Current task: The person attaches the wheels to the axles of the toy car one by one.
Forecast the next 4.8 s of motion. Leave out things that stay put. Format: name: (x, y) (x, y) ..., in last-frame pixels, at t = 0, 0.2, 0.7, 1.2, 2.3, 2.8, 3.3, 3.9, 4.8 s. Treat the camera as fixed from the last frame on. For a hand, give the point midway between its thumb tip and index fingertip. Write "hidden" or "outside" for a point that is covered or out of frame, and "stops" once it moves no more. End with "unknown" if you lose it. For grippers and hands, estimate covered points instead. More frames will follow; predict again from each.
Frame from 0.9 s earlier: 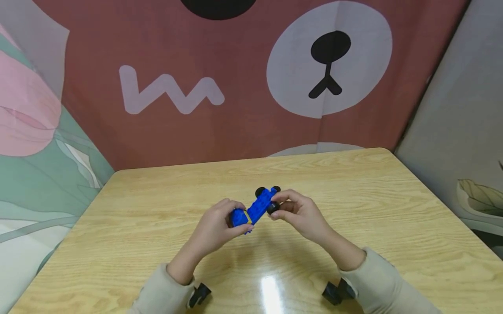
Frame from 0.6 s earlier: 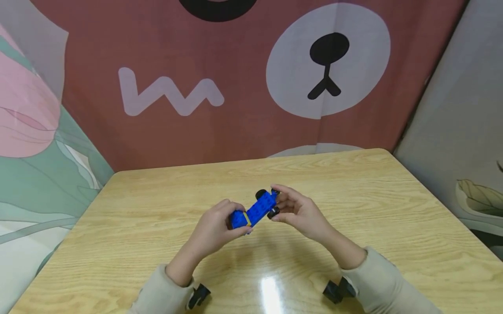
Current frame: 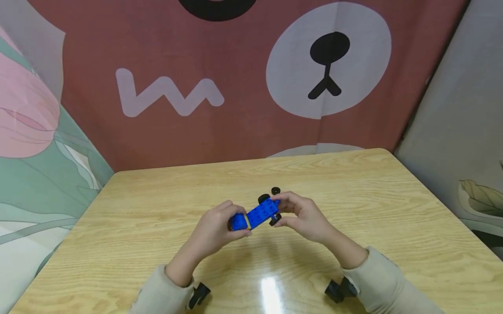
blue toy car: (255, 215) (255, 215) (257, 214) (257, 214) (262, 221) (261, 218) (257, 212) (252, 198) (247, 191)
left hand: (251, 226) (251, 226) (254, 225) (254, 226) (255, 233) (258, 232) (254, 223) (251, 209) (248, 200)
right hand: (273, 211) (275, 211) (277, 209) (278, 209) (279, 203) (279, 196) (291, 187) (282, 191) (276, 193)

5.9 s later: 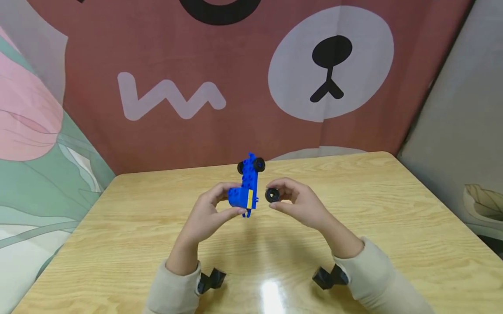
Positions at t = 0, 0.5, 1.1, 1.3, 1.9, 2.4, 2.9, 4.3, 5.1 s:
blue toy car: (248, 186) (250, 186) (259, 190) (257, 191) (251, 202) (256, 206) (254, 207) (261, 230) (259, 221)
black toy wheel: (272, 194) (275, 199) (274, 204) (272, 207) (266, 218) (270, 223) (265, 222) (257, 258) (246, 241)
left hand: (245, 198) (248, 200) (256, 205) (256, 206) (253, 218) (256, 220) (255, 221) (253, 245) (249, 222)
right hand: (270, 197) (274, 201) (274, 207) (272, 209) (265, 219) (266, 223) (263, 224) (280, 212) (283, 216)

